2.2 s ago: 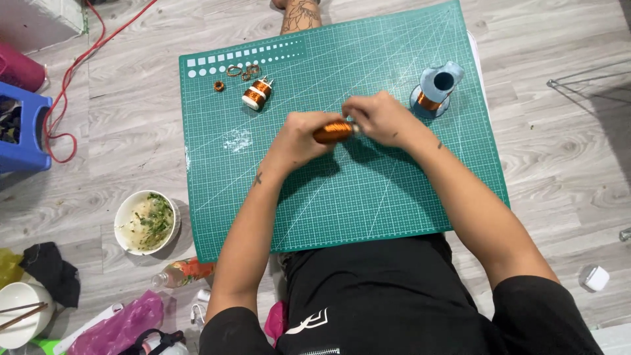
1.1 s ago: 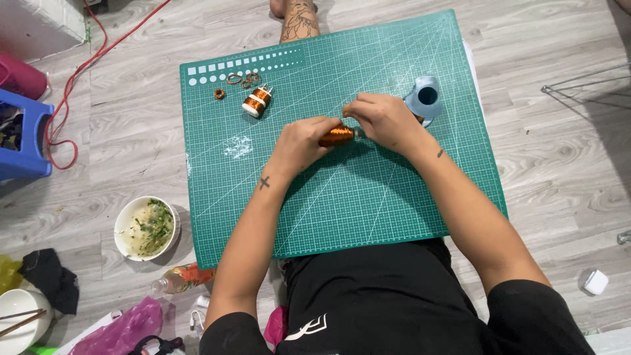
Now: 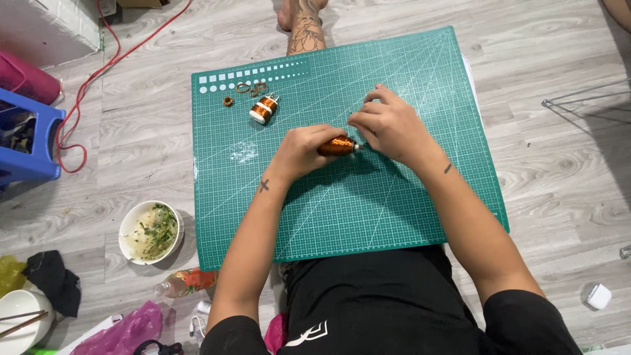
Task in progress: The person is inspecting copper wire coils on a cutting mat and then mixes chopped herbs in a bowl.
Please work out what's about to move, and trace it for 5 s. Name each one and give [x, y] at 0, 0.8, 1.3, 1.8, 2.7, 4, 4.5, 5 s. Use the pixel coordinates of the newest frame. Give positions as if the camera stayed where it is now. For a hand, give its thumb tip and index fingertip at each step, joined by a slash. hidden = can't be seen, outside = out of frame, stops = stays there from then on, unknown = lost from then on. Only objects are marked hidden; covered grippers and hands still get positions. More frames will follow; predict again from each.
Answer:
copper wire coil wound on a rod: [335, 146] [314, 115] [277, 96] [130, 70] [131, 98] [313, 119] [328, 137] [318, 128]
blue spool of copper wire: hidden [375, 125] [362, 144] [388, 131] [395, 131] [422, 108] stops
left hand: [334, 155]/[344, 134] [334, 124]/[324, 101] [297, 104]/[282, 83] [158, 74]/[144, 65] [154, 96]/[141, 90] [332, 135]/[325, 100] [326, 150]/[329, 121] [318, 139]/[315, 115]
right hand: [352, 120]/[351, 118] [364, 128]/[366, 98] [334, 158]/[341, 103] [371, 141]/[378, 85] [384, 145]/[381, 91] [333, 134]/[321, 92] [345, 130]/[334, 131] [339, 155]/[338, 158]

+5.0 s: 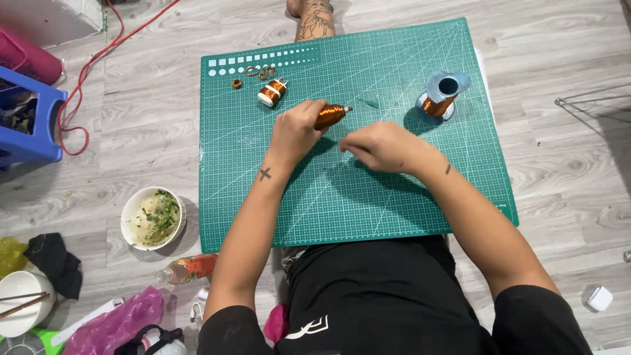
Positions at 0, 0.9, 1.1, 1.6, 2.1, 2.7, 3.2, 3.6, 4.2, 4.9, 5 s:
copper wire coil wound on a rod: [327, 116] [339, 131] [324, 117] [330, 117] [345, 136] [327, 110] [349, 137] [322, 112] [255, 79] [161, 25] [143, 6]
blue spool of copper wire: [442, 97] [442, 97] [442, 97] [442, 97] [431, 99] [411, 103] [412, 100] [380, 120] [382, 113] [381, 156] [382, 152]
left hand: [326, 127]/[325, 102] [342, 136]/[343, 118] [326, 127]/[322, 102] [339, 126]/[335, 106] [349, 149]/[353, 123] [337, 123]/[327, 104] [349, 148]/[355, 122] [341, 123]/[333, 93] [272, 76]/[270, 78] [185, 22]/[183, 31] [169, 6]/[161, 6]
right hand: [349, 144]/[349, 147] [366, 119]/[358, 113] [348, 149]/[353, 152] [354, 137]/[352, 135] [364, 111]/[360, 113] [355, 124]/[359, 125] [366, 112]/[360, 116] [369, 114]/[367, 103] [361, 128]/[363, 63] [370, 182]/[353, 126] [372, 177]/[359, 120]

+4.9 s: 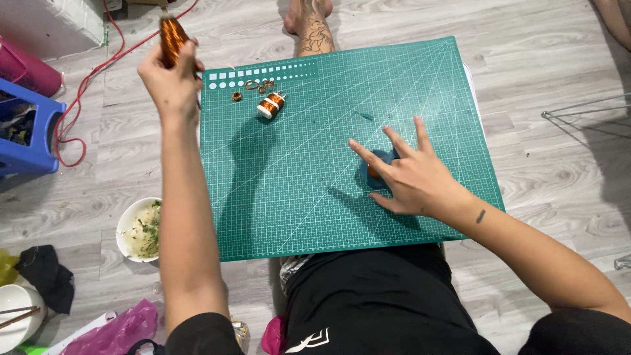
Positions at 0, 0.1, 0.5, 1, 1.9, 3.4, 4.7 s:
copper wire coil wound on a rod: [174, 41] [158, 23] [81, 15] [168, 48] [302, 98] [342, 155] [349, 158]
blue spool of copper wire: [381, 168] [381, 164] [397, 156] [436, 119] [438, 116] [438, 116] [430, 124]
left hand: [196, 39]/[194, 46] [182, 24]/[175, 24] outside/[97, 8] [21, 73]/[16, 55] [314, 111]/[308, 88] [315, 143]/[319, 141] [333, 168]/[340, 145]
right hand: [370, 193]/[354, 138] [371, 188]/[359, 133] [383, 171]/[377, 110] [420, 139]/[415, 82] [338, 147]/[327, 139] [350, 191]/[336, 190] [369, 122]/[368, 130]

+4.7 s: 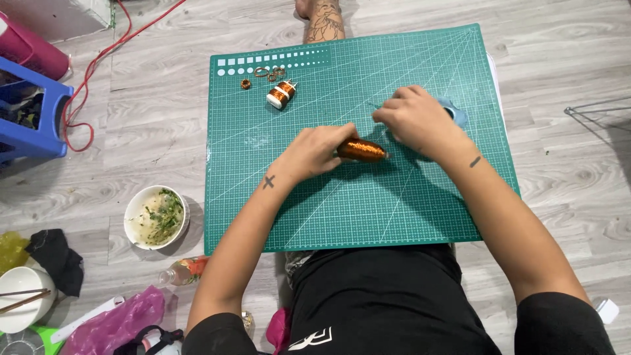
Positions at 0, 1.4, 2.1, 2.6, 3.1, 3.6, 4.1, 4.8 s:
copper wire coil wound on a rod: [360, 150] [371, 130] [356, 94] [373, 129] [372, 144] [369, 149] [374, 147] [369, 146]
blue spool of copper wire: [447, 116] [449, 112] [438, 112] hidden hidden hidden [405, 121] [405, 119]
left hand: [342, 160]/[351, 136] [356, 132]/[371, 116] [370, 110]/[356, 82] [354, 118]/[368, 112] [346, 140]/[372, 130] [363, 164]/[379, 139] [391, 173]/[377, 136] [379, 175]/[373, 134]
right hand: [382, 113]/[381, 121] [396, 110]/[379, 114] [387, 126]/[382, 124] [387, 118]/[387, 122] [383, 115]/[388, 117] [384, 122]/[384, 113] [389, 126]/[388, 115] [395, 134]/[385, 111]

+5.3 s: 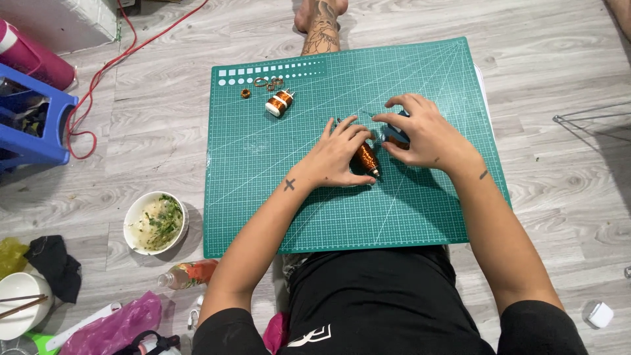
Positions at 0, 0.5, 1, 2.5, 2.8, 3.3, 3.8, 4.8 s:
copper wire coil wound on a rod: [366, 157] [345, 154] stops
plastic bottle with orange label: [188, 275] [188, 275] [188, 275] [182, 202] [188, 179] [185, 169] stops
white bowl of noodles and herbs: [155, 223] [155, 223] [155, 223] [155, 223] [155, 223] [155, 223] [153, 218] [94, 229]
left hand: [377, 183]/[370, 137] [68, 195]/[63, 176] [108, 230]/[113, 234] [198, 203]/[181, 191] [194, 178]/[183, 167] [185, 159]/[144, 145] [151, 244]/[150, 232] [89, 265]/[84, 247]
right hand: [386, 145]/[377, 120] [391, 148]/[382, 119] [407, 137]/[396, 113] [409, 141]/[402, 116] [409, 139]/[402, 115] [410, 139]/[402, 116] [411, 137]/[403, 115] [399, 143]/[391, 118]

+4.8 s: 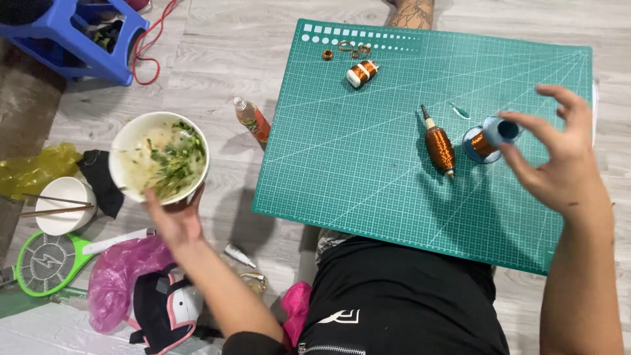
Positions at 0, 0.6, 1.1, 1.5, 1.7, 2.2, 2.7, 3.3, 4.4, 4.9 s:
white bowl of noodles and herbs: [159, 159] [355, 177] [365, 178] [362, 176] [360, 175] [362, 179] [365, 176] [369, 185] [376, 198] [374, 199]
left hand: [153, 192]/[145, 173] [315, 199]/[308, 165] [335, 203]/[319, 175] [330, 198]/[319, 173] [325, 196]/[318, 171] [327, 192]/[319, 175] [331, 196]/[319, 171] [336, 201]/[328, 173] [346, 210]/[333, 176] [335, 215]/[330, 178]
right hand: [502, 147]/[505, 118] [409, 199]/[389, 178] [413, 192]/[412, 183] [395, 175]/[404, 173] [396, 161]/[395, 154] [396, 143]/[397, 145] [366, 195]/[354, 171] [375, 189]/[374, 183] [382, 176]/[378, 169] [387, 172]/[381, 169]

